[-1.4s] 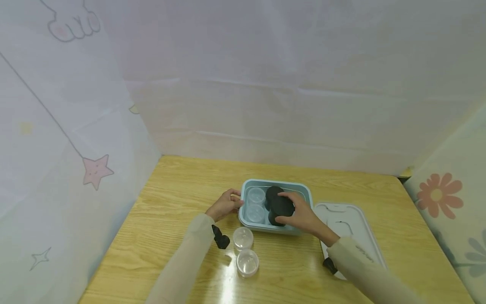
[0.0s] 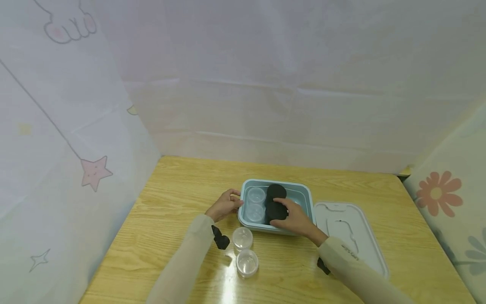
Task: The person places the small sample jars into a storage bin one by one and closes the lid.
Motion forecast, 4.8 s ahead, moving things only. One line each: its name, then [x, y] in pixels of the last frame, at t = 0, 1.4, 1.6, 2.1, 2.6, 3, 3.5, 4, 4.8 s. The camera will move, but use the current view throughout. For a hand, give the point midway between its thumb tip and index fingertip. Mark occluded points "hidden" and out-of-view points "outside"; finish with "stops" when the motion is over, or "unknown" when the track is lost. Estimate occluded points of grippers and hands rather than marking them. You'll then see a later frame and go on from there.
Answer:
right hand: [277, 212] [286, 211] [286, 210] [283, 213] [274, 231] [268, 242] [259, 256] [251, 264] [247, 266]

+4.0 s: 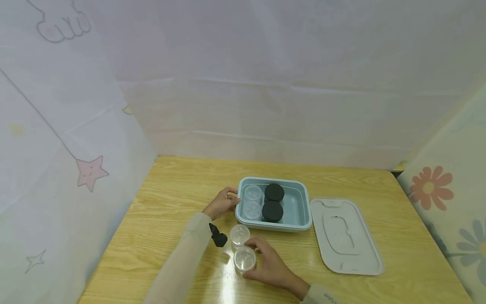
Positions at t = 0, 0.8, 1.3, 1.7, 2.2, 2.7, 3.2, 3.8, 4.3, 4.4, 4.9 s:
clear round plastic jar: [245, 260] [244, 261] [244, 262] [249, 261] [263, 257] [274, 250] [288, 238] [297, 222] [302, 209] [302, 207] [298, 200]
right hand: [249, 261] [245, 263] [244, 264] [248, 262] [261, 259] [274, 249] [288, 237] [297, 222] [304, 206] [303, 203] [299, 197]

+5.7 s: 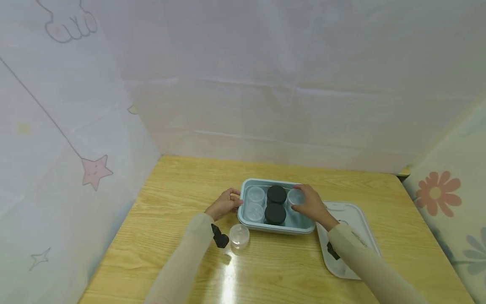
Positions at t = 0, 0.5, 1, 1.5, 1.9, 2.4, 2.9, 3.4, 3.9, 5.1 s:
right hand: [299, 197] [295, 197] [295, 198] [296, 198] [294, 203] [286, 215] [274, 227] [261, 239] [253, 245] [235, 238]

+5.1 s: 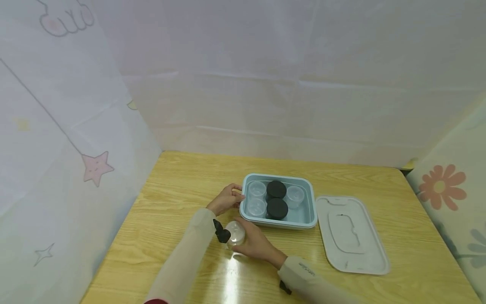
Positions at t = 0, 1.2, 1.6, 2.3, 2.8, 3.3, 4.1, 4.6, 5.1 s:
clear round plastic jar: [235, 234] [259, 243] [273, 239] [301, 210] [301, 207] [298, 209] [297, 212] stops
right hand: [237, 234] [260, 243] [274, 239] [303, 209] [305, 206] [302, 207] [302, 208] [307, 203] [317, 204]

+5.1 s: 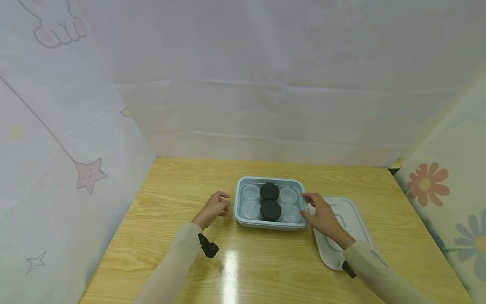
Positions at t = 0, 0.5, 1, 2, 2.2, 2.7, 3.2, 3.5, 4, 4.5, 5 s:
white storage bin lid: [343, 233] [343, 233] [343, 233] [343, 233] [343, 233] [343, 233] [343, 236] [343, 237] [345, 237] [336, 235] [314, 230]
left hand: [235, 200] [236, 208] [240, 226] [308, 265] [318, 268] [332, 269] [330, 267] [328, 269] [324, 263] [309, 248] [279, 235]
right hand: [308, 204] [317, 206] [329, 205] [349, 196] [349, 197] [353, 200] [354, 202] [357, 203] [367, 201] [370, 202] [358, 208]

